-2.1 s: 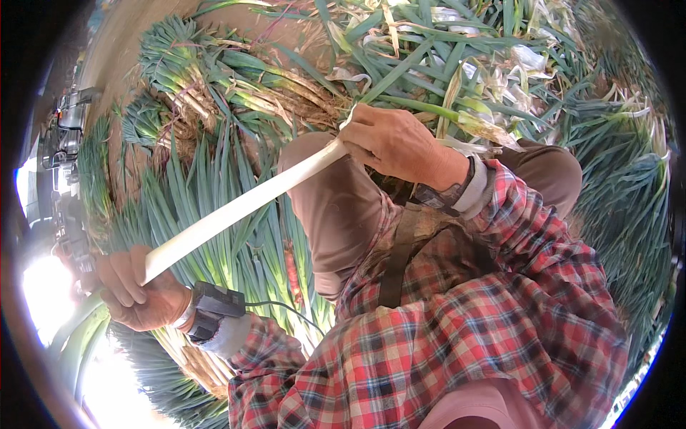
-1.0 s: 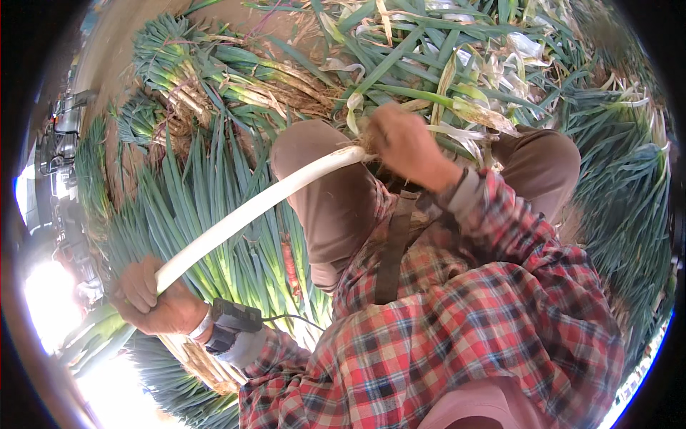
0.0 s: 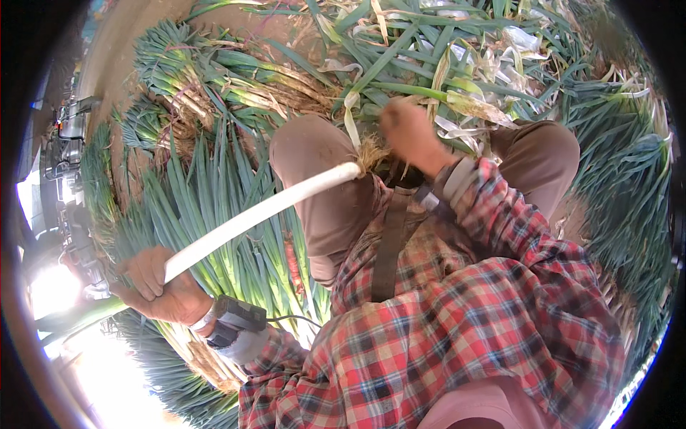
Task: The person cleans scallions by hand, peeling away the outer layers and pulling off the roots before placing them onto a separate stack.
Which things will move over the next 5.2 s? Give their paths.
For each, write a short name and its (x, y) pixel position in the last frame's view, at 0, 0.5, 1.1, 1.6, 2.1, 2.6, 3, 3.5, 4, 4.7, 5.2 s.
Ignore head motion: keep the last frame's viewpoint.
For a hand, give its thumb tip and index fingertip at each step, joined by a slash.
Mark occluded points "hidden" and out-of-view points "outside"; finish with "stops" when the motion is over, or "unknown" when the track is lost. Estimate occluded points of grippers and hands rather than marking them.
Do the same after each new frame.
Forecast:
long white-stemmed scallion: (220, 235) (217, 248) (222, 255) (223, 264) (229, 264) (201, 258) (155, 312) (106, 304) hidden hidden hidden
thick leafy scallion: hidden hidden hidden hidden hidden hidden hidden hidden (264, 67) (272, 38) (300, 0)
left hand: (107, 284)/(117, 276) (113, 299)/(129, 298) (118, 303)/(136, 309) (127, 328)/(139, 320) (134, 334)/(141, 322) (119, 307)/(129, 308) (98, 359)/(102, 356) (128, 321)/(126, 324) (285, 104)/(281, 98) (330, 64)/(329, 70) (292, 4)/(303, 7)
right hand: (380, 121)/(383, 116) (348, 177)/(351, 171) (350, 182)/(334, 170) (365, 162)/(360, 152) (357, 175)/(351, 167) (362, 181)/(351, 168) (457, 92)/(456, 82) (427, 110)/(429, 101) (351, 118)/(350, 115) (331, 67)/(335, 57) (404, 102)/(391, 91)

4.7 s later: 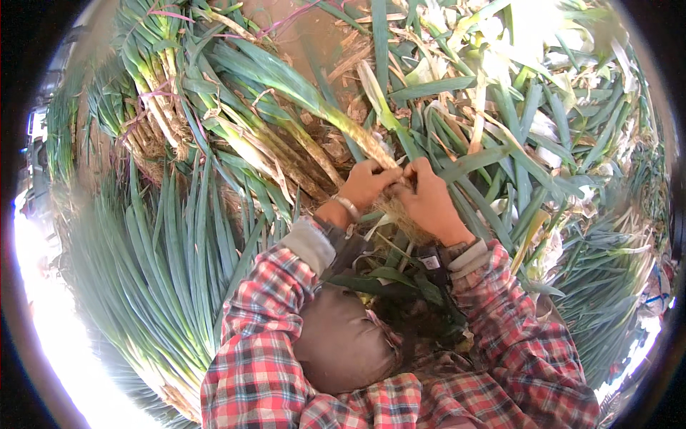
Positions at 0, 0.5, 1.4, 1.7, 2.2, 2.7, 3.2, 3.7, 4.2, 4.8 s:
thick leafy scallion: (327, 113) (501, 361) hidden (557, 427) outside hidden (575, 425) (601, 400) (613, 365) hidden
outer scallion leaves with sheath: hidden hidden hidden hidden hidden hidden (572, 421) (448, 278) (411, 238) (513, 410)
left hand: (390, 173)/(380, 168) (468, 234)/(463, 200) unknown
right hand: (392, 184)/(401, 161) (467, 357)/(462, 330) outside/(550, 419) (553, 394)/(552, 373) (472, 418)/(484, 395) (493, 423)/(519, 406) outside/(584, 401) unknown

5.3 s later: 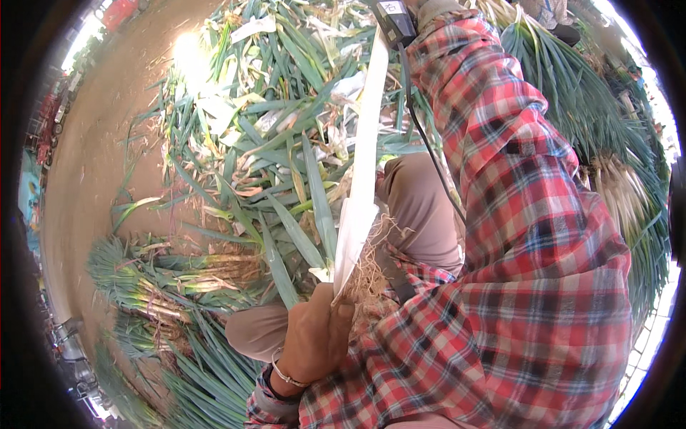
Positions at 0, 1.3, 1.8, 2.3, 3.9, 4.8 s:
thick leafy scallion: (372, 107) (411, 8) outside (425, 8) (205, 258) (224, 272)
left hand: (342, 305)/(336, 296) (273, 245)/(272, 244) (246, 279)/(243, 270) (295, 221)/(298, 218) (216, 256)/(218, 249) (231, 269)/(228, 256)
right hand: outside outside outside outside (180, 242)/(153, 249) (186, 192)/(175, 184)

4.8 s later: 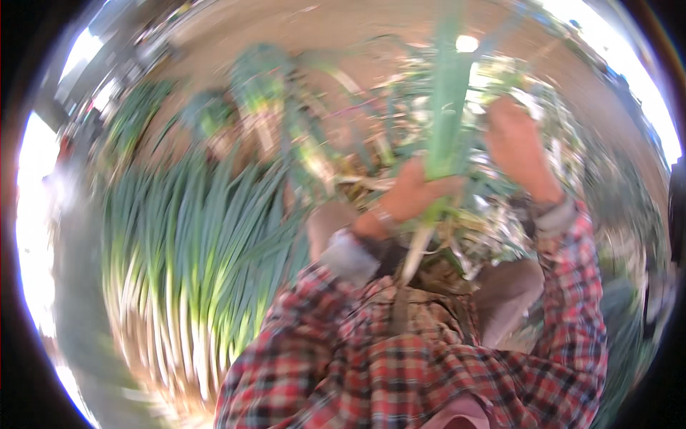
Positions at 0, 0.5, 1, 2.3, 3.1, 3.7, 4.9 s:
thick leafy scallion: (439, 177) (191, 170) hidden hidden hidden hidden hidden
slender leafy scallion: hidden hidden hidden (339, 163) (412, 134) (474, 157) (468, 107)
left hand: (455, 182)/(452, 176) (151, 146)/(159, 137) (44, 179)/(40, 177) (341, 202)/(344, 193) (397, 129)/(398, 130) (477, 151)/(476, 148) (458, 99)/(462, 108)
right hand: (483, 127)/(484, 117) (515, 128)/(511, 121) (477, 162)/(475, 157) (356, 187)/(360, 185) (454, 211)/(455, 202) (486, 191)/(476, 196) (445, 204)/(459, 201)

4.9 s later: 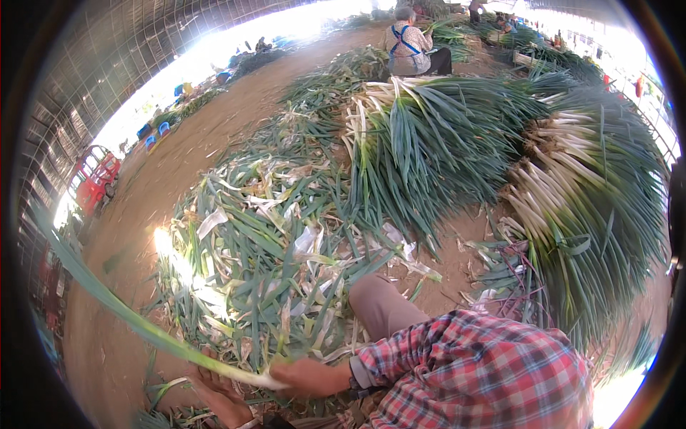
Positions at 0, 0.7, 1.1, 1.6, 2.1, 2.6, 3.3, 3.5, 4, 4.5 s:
slender leafy scallion: (193, 355) (183, 397) (191, 428) outside outside (181, 413) (207, 397) (209, 412) (205, 414) (217, 423)
long green scallion leaf: hidden hidden hidden hidden hidden hidden (176, 360) (222, 270) hidden hidden
left hand: (187, 363)/(196, 352) (172, 383)/(160, 371) (138, 425)/(143, 420) unknown
right hand: (278, 390)/(275, 375) (300, 412)/(293, 406) (355, 372)/(358, 365) (303, 296)/(295, 282) (302, 420)/(285, 411) (305, 417)/(297, 414) (214, 394)/(207, 386) (257, 332)/(252, 324) (217, 416)/(199, 399) (228, 425)/(222, 417)

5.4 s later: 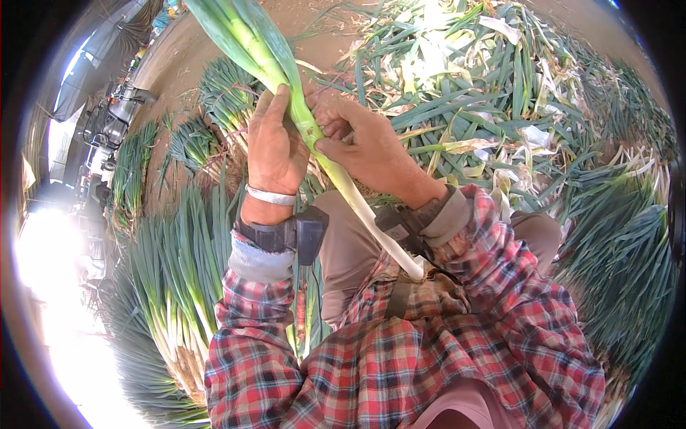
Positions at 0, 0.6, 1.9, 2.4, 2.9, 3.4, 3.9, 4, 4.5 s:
slender leafy scallion: (311, 134) (332, 143) (168, 202) hidden hidden hidden hidden hidden hidden
scallion with brown-spotted skin: hidden hidden hidden hidden (302, 145) (302, 145) (304, 137) (299, 136) (290, 130)
left hand: (271, 87)/(288, 77) (306, 92)/(299, 76) (108, 189)/(103, 184) (74, 291)/(70, 283) (278, 197)/(278, 194) (335, 169)/(320, 180) (320, 146)/(325, 159) (314, 143)/(322, 152) (314, 155)/(326, 160)
right hand: (318, 145)/(322, 125) (338, 155)/(351, 147) (360, 223)/(354, 211) (427, 186)/(426, 178) (415, 190)/(414, 180) (370, 182)/(369, 175) (336, 164)/(344, 159) (341, 168)/(349, 163) (322, 151)/(328, 159)

